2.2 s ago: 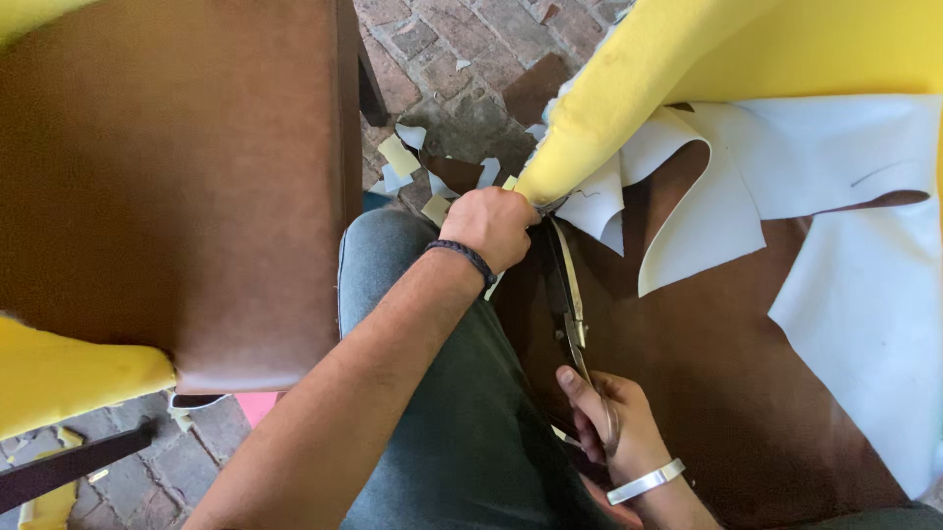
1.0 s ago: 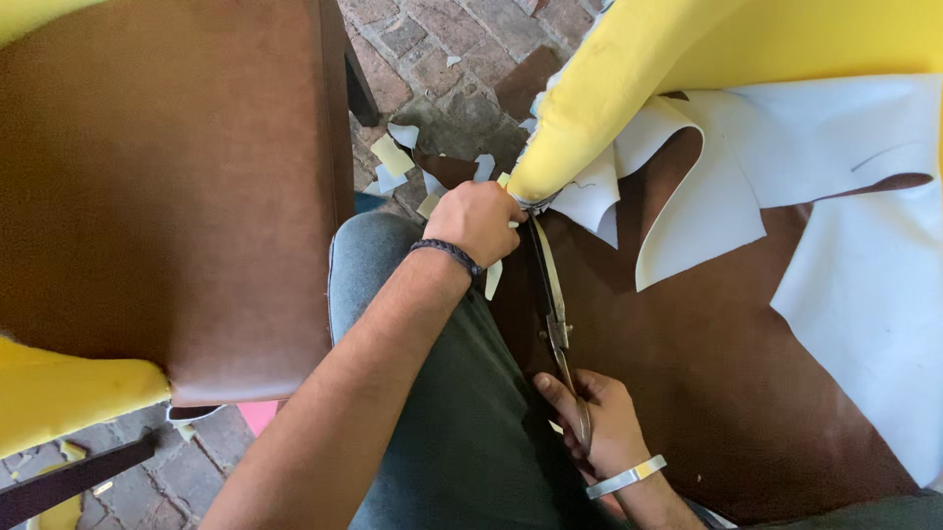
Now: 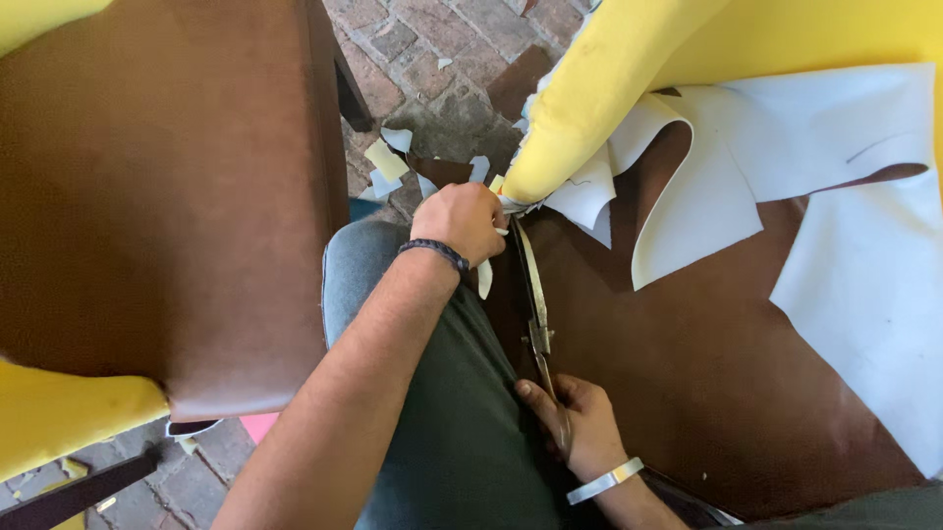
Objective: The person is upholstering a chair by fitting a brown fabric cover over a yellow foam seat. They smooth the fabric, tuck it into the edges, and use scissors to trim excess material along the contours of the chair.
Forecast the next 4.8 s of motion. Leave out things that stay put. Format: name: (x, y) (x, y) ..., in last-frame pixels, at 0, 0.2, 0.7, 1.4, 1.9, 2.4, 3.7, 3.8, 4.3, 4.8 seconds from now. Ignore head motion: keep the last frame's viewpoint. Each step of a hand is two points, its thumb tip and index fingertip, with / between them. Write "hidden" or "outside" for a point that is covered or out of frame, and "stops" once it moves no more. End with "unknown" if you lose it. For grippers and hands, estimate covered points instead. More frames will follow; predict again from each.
large metal scissors: (539, 336) (593, 365) (640, 381) (640, 381) (640, 381) (640, 381) (566, 312) (561, 306) (562, 308) (663, 376)
brown fabric cover with white backing: (701, 324) (706, 330) (701, 338) (713, 325) (696, 323) (722, 334) (717, 357) (718, 358) (715, 356) (724, 363)
left hand: (496, 236)/(498, 225) (491, 229)/(485, 198) (494, 221)/(499, 197) (490, 227)/(488, 202) (481, 238)/(466, 225) (517, 236)/(498, 208) (540, 214)/(573, 184) (540, 215)/(574, 186) (551, 214)/(573, 190) (564, 239)/(550, 225)
right hand: (529, 388)/(540, 416) (580, 422)/(601, 444) (586, 290)/(592, 235) (602, 242)/(564, 202) (563, 226)/(555, 216) (682, 208)/(666, 204) (552, 347)/(533, 396) (539, 337)/(528, 383) (538, 342)/(529, 381) (647, 429)/(663, 465)

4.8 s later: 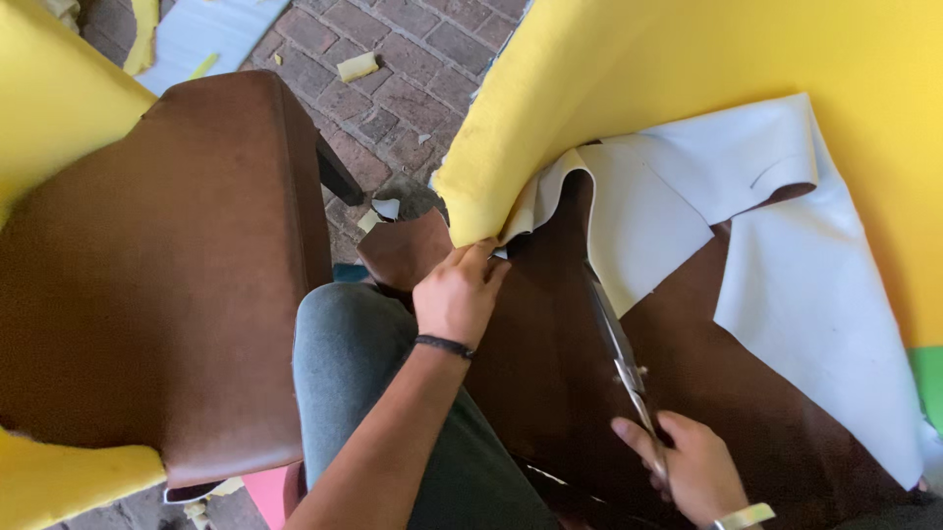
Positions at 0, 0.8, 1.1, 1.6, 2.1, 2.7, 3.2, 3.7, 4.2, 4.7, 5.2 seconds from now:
large metal scissors: (629, 375) (627, 284) (629, 289) (625, 281) (654, 304) (630, 324) stops
brown fabric cover with white backing: (663, 353) (650, 318) (653, 320) (662, 327) (651, 330) (642, 324) (641, 308) (653, 310) (669, 312) (651, 302) (648, 302)
small white fabric strip: hidden hidden hidden (528, 267) (446, 295) stops
left hand: (506, 262)/(493, 252) (542, 277)/(535, 281) (541, 279)/(535, 282) (546, 291)/(536, 291) (445, 283)/(431, 270) (447, 259)/(446, 243) (453, 262)/(457, 258) (467, 269)/(468, 271) (473, 270)/(475, 277) (465, 263)/(468, 263) (464, 264)/(480, 272)
right hand: (621, 428)/(646, 463) (657, 324)/(683, 322) (646, 329)/(684, 328) (651, 326)/(685, 322) (700, 350)/(690, 315) (516, 281)/(490, 244) (501, 287)/(486, 242) (506, 283)/(480, 249) (499, 282)/(494, 254) (493, 288)/(489, 244) (502, 281)/(502, 251)

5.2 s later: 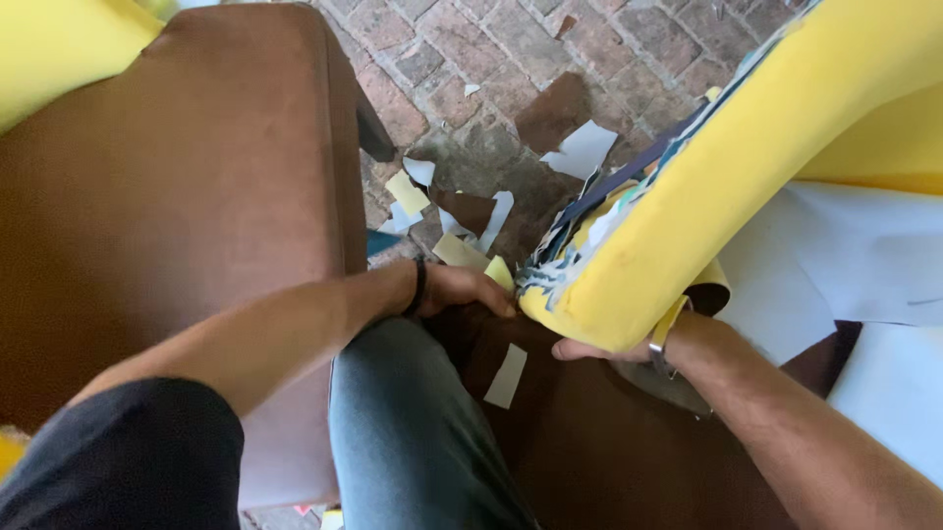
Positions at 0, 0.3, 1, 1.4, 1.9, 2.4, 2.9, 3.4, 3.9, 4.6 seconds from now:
large metal scissors: (678, 392) (678, 392) (678, 392) (678, 392) (678, 392) (678, 392) (678, 392) (692, 400) (690, 379) (687, 343)
brown fabric cover with white backing: (740, 420) (746, 416) (746, 414) (750, 415) (748, 410) (768, 445) (767, 456) (767, 457) (768, 437) (758, 422)
left hand: (515, 313)/(527, 315) (514, 285)/(512, 276) (504, 301)/(504, 280) (511, 285)/(505, 289) (508, 287)/(502, 290) (493, 395)/(484, 396) (615, 322)/(642, 279) (659, 316)/(691, 253) (677, 290)/(687, 290) (675, 296)/(687, 284)
right hand: (564, 351)/(561, 302) (541, 364)/(545, 295) (545, 351)/(550, 290) (549, 352)/(550, 295) (557, 344)/(552, 301) (654, 303)/(642, 249) (700, 365)/(696, 344) (754, 482)/(758, 440) unknown

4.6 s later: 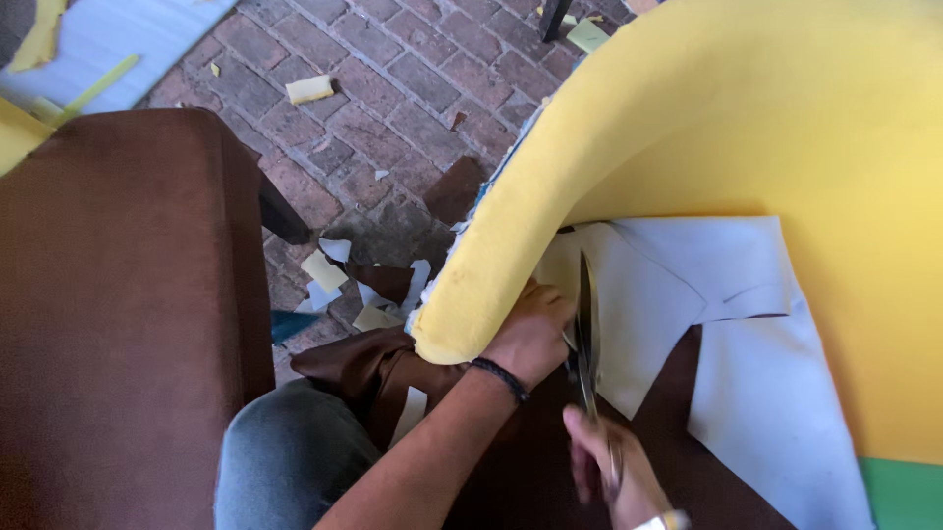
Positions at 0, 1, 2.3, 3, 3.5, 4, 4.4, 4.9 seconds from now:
large metal scissors: (585, 375) (672, 357) (648, 444) (612, 364) (596, 354) (631, 405) (626, 439) (626, 439)
brown fabric cover with white backing: (631, 439) (635, 432) (624, 449) (607, 431) (611, 428) (622, 434) (618, 433) (615, 448)
left hand: (555, 333)/(564, 322) (549, 320)/(564, 303) (513, 354)/(518, 334) (516, 352)/(514, 341) (520, 348)/(514, 343) (542, 389)/(497, 325) (531, 360)/(495, 319) (518, 321)/(504, 296)
right hand: (573, 416)/(579, 449) (650, 385)/(649, 419) (657, 498)/(675, 515) (632, 415)/(669, 417) (618, 407)/(653, 420) (664, 461)/(662, 423) (522, 322)/(511, 279) (509, 320)/(494, 300)

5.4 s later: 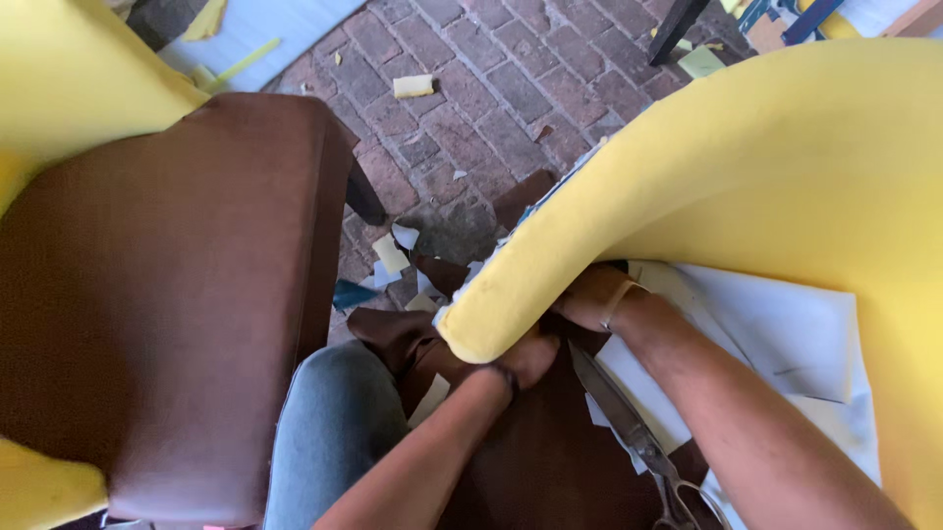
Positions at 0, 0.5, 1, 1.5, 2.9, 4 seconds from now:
brown fabric cover with white backing: (631, 459) (628, 455) (626, 457) (634, 453) (621, 425) (633, 449)
left hand: (555, 331)/(539, 311) (569, 355)/(554, 317) (422, 378)/(442, 366) (493, 298)/(496, 278) (489, 297)/(500, 284) (485, 292)/(476, 292)
right hand: (557, 299)/(562, 284) (555, 299)/(556, 281) (511, 355)/(487, 322) (497, 354)/(484, 322) (495, 332)/(492, 317) (484, 358)/(477, 337)

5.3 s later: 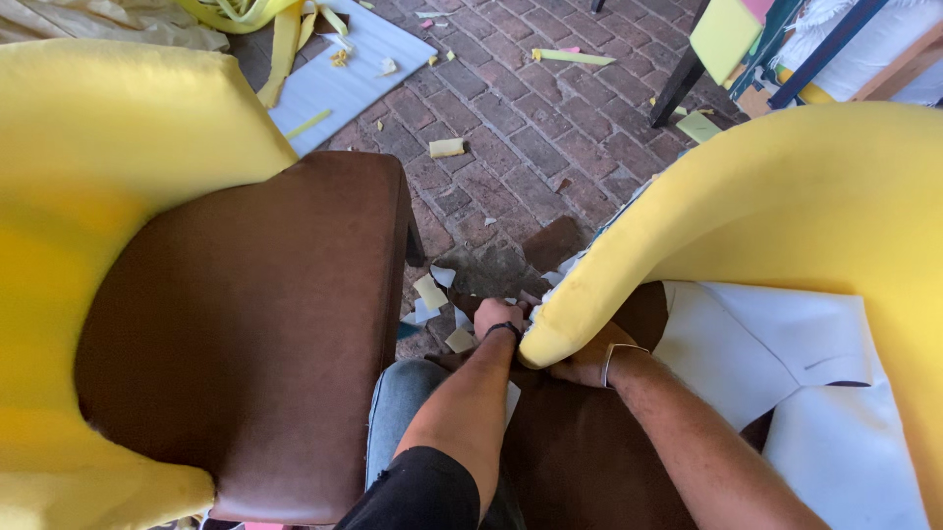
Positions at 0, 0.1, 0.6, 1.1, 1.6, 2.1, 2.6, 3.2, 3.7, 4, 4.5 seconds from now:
brown fabric cover with white backing: (681, 434) (684, 437) (669, 438) (668, 442) (666, 438) (674, 445) stops
left hand: (529, 307)/(513, 311) (530, 311)/(514, 314) (508, 320)/(500, 325) (503, 312)/(501, 308) (511, 308)/(504, 306) (556, 260)/(568, 268) (567, 268)/(570, 274) (572, 263)/(577, 269) (570, 260)/(569, 255) (549, 263)/(548, 272) (547, 264)/(538, 255)
right hand: (548, 366)/(536, 335) (543, 365)/(531, 333) (543, 369)/(534, 338) (542, 368)/(537, 337) (589, 327)/(593, 298) (565, 304)/(563, 280) (584, 325)/(588, 296) (560, 308)/(558, 286) (574, 306)/(577, 290) (575, 303)/(579, 290) (607, 304)/(610, 295)

